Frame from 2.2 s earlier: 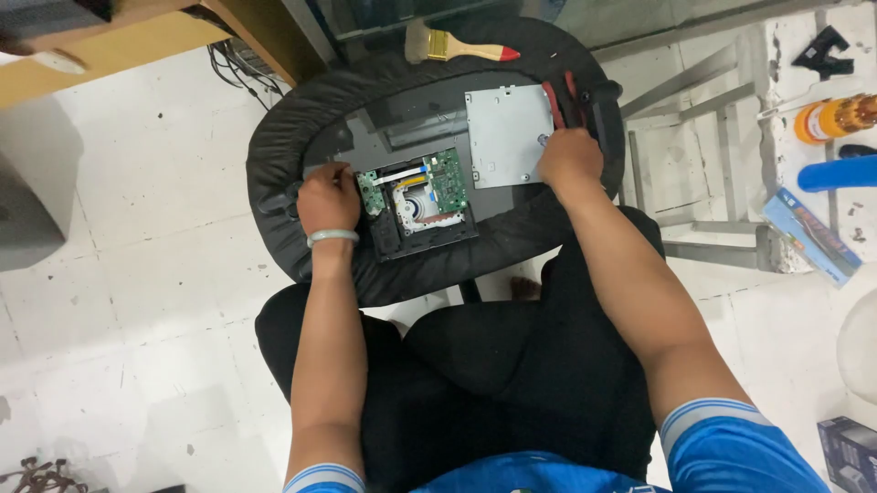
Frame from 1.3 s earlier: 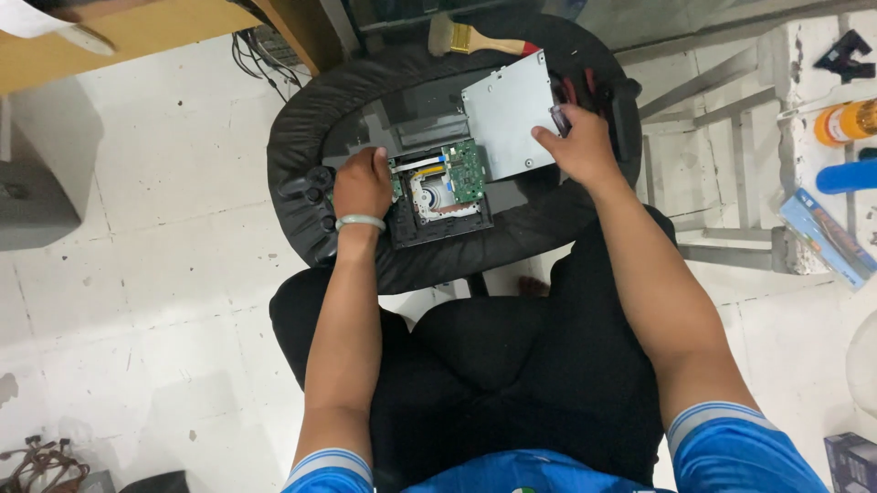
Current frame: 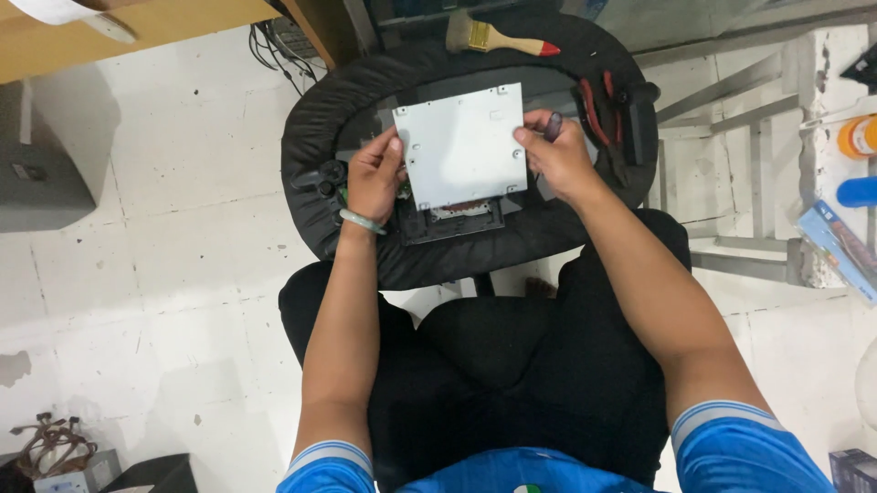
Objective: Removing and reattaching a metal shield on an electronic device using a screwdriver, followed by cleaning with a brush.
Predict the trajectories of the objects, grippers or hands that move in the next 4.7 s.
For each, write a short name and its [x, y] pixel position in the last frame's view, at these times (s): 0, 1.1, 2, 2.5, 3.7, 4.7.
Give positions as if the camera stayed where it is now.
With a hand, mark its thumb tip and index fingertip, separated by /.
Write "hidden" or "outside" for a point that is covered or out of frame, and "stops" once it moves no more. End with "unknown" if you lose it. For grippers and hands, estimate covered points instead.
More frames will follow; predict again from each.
silver metal shield plate: [462, 147] [460, 141] [452, 138] [470, 107] [439, 191] [442, 163]
purple and red screwdriver: [552, 127] [544, 129] [533, 141] [560, 135] [489, 190] [512, 146]
left hand: [395, 144]/[399, 129] [420, 150]/[420, 147] [406, 159]/[393, 133] [410, 162]/[401, 137] [399, 205]/[394, 193] [400, 172]/[392, 165]
right hand: [516, 132]/[518, 124] [517, 126]/[508, 127] [500, 151]/[509, 145] [524, 131]/[532, 127] [480, 200]/[490, 196] [486, 158]/[491, 150]

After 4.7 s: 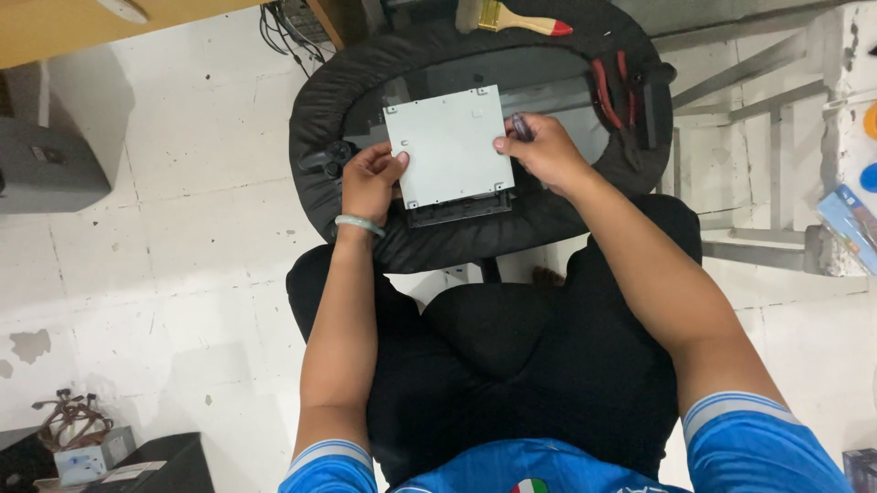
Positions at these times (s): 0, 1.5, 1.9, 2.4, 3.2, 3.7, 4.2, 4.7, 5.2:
silver metal shield plate: [449, 147] [450, 166] [449, 164] [450, 169] [453, 170] [453, 172] stops
optical disc drive: [458, 208] [458, 208] [458, 208] hidden hidden hidden hidden [453, 175] [453, 174]
purple and red screwdriver: [521, 129] [504, 151] [507, 147] [504, 152] [507, 156] [504, 161] [505, 161] [512, 153] [512, 150]
left hand: [407, 154]/[399, 147] [401, 172]/[393, 161] [399, 168]/[390, 157] [402, 177]/[393, 166] [406, 180]/[397, 169] [406, 180]/[395, 169] [404, 186]/[397, 176] [418, 169]/[393, 160] [414, 168]/[396, 159]
right hand: [495, 141]/[499, 133] [495, 162]/[507, 159] [497, 157]/[508, 159] [496, 163]/[508, 165] [499, 167]/[514, 168] [499, 172]/[512, 173] [500, 175]/[512, 171] [500, 178]/[507, 148] [488, 150]/[506, 144]

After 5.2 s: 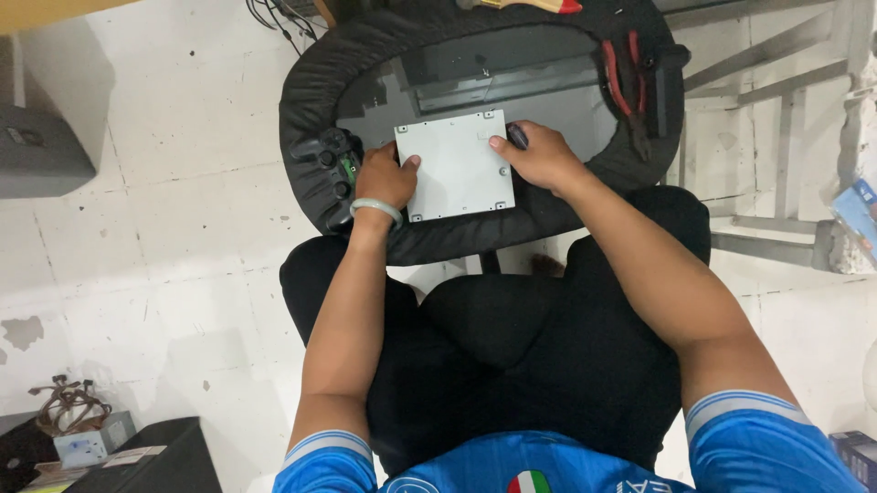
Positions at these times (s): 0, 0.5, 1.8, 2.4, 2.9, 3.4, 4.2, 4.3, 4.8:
optical disc drive: [455, 164] [457, 166] [465, 149] [467, 140] [469, 151] [470, 158] [466, 158] [466, 162] [464, 170]
purple and red screwdriver: [517, 137] [535, 139] [553, 128] [558, 130] [554, 125] [549, 120] [538, 156] [538, 162] [534, 182]
left hand: [413, 155]/[395, 146] [412, 162]/[393, 137] [421, 159]/[392, 119] [420, 165]/[392, 120] [418, 149]/[397, 117] [446, 134]/[421, 120] [418, 136]/[416, 129] [415, 140]/[415, 131] [414, 147]/[421, 129]
right hand: [492, 138]/[510, 130] [496, 150]/[513, 126] [511, 158]/[522, 115] [510, 156]/[526, 107] [513, 147]/[522, 108] [506, 129]/[517, 108] [492, 173]/[509, 123] [490, 177]/[509, 128] [485, 189]/[504, 146]

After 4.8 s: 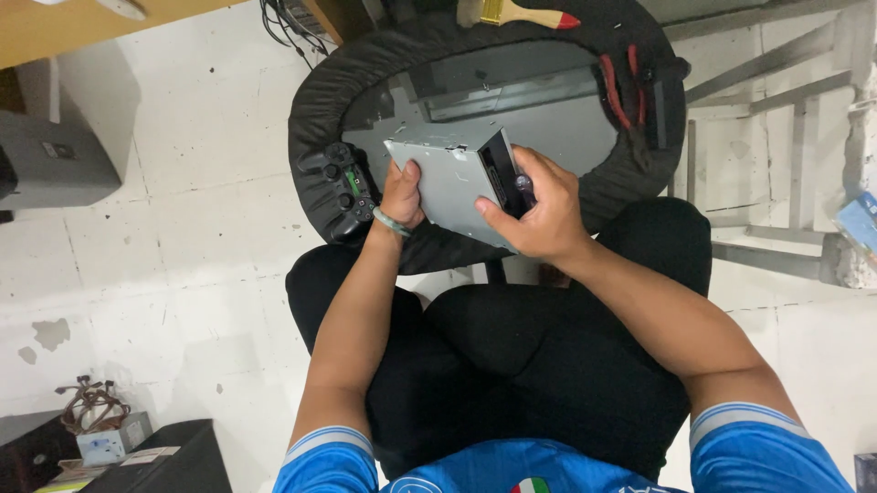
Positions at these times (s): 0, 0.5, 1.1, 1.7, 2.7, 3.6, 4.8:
silver metal shield plate: [449, 190] [463, 157] [459, 150] [464, 132] [448, 145] [407, 114] [400, 114]
optical disc drive: [459, 178] [468, 156] [463, 150] [464, 133] [448, 147] [408, 116] [401, 117]
purple and red screwdriver: [525, 189] [532, 133] [524, 138] [539, 126] [517, 138] [507, 123] [522, 131]
left hand: [414, 156]/[422, 139] [432, 130]/[435, 137] [429, 129]/[427, 139] [431, 152]/[405, 110] [426, 145]/[400, 111] [383, 118]/[360, 111] [375, 121]/[352, 114]
right hand: [477, 196]/[495, 154] [507, 126]/[500, 122] [487, 166]/[493, 119] [506, 145]/[506, 116] [483, 160]/[487, 126] [506, 141]/[491, 125] [530, 135]/[528, 129]

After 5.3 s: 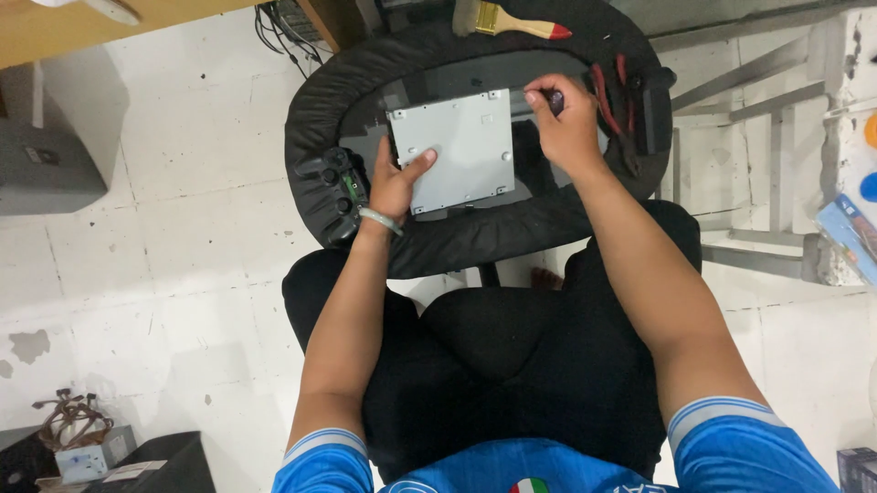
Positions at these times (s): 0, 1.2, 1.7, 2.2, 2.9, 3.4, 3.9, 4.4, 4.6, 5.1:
silver metal shield plate: [452, 152] [470, 161] [472, 162] [473, 162] [469, 159] [463, 155] [464, 156] [462, 156] [460, 151] [460, 145]
optical disc drive: [451, 153] [467, 157] [469, 156] [470, 158] [467, 156] [461, 155] [461, 156] [460, 155] [458, 148] [452, 134]
purple and red screwdriver: [555, 101] [543, 114] [551, 106] [549, 107] [575, 93] [561, 106] [552, 106] [550, 108] [551, 109] [559, 118]
small screw: [521, 90] [512, 109] [513, 108] [510, 108] [508, 105] [496, 99] [497, 101] [497, 99] [495, 95] [502, 87]
left hand: [432, 151]/[411, 129] [451, 161]/[427, 130] [452, 162]/[429, 131] [452, 161]/[431, 135] [450, 159]/[427, 139] [444, 154]/[420, 136] [445, 155]/[422, 137] [446, 154]/[421, 134] [444, 153]/[417, 131] [445, 153]/[413, 132]
right hand: [533, 93]/[528, 92] [515, 107]/[519, 105] [519, 109]/[520, 104] [517, 109]/[519, 105] [595, 74]/[576, 73] [555, 100]/[559, 101] [543, 101]/[550, 104] [536, 102]/[546, 101] [533, 105]/[548, 103] [543, 119]/[559, 113]

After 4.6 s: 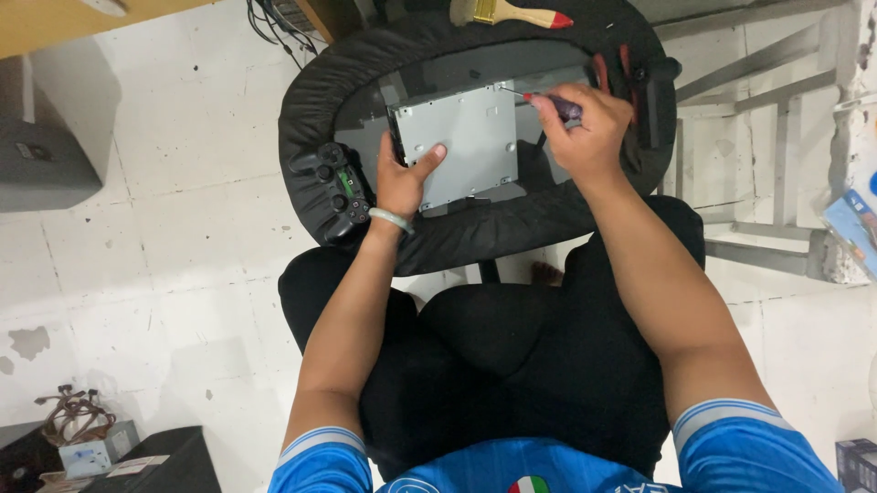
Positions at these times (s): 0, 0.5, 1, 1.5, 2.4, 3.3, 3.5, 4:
optical disc drive: [455, 142] [449, 128] [447, 122] [454, 118] stops
purple and red screwdriver: [551, 103] [559, 112] [547, 115] stops
right hand: [532, 98]/[547, 95] [542, 113]/[559, 106] [536, 116]/[546, 112] [540, 129]/[553, 119] [538, 130]/[550, 122] [539, 121]/[555, 120] [538, 121]/[547, 126] [541, 126]/[556, 121]

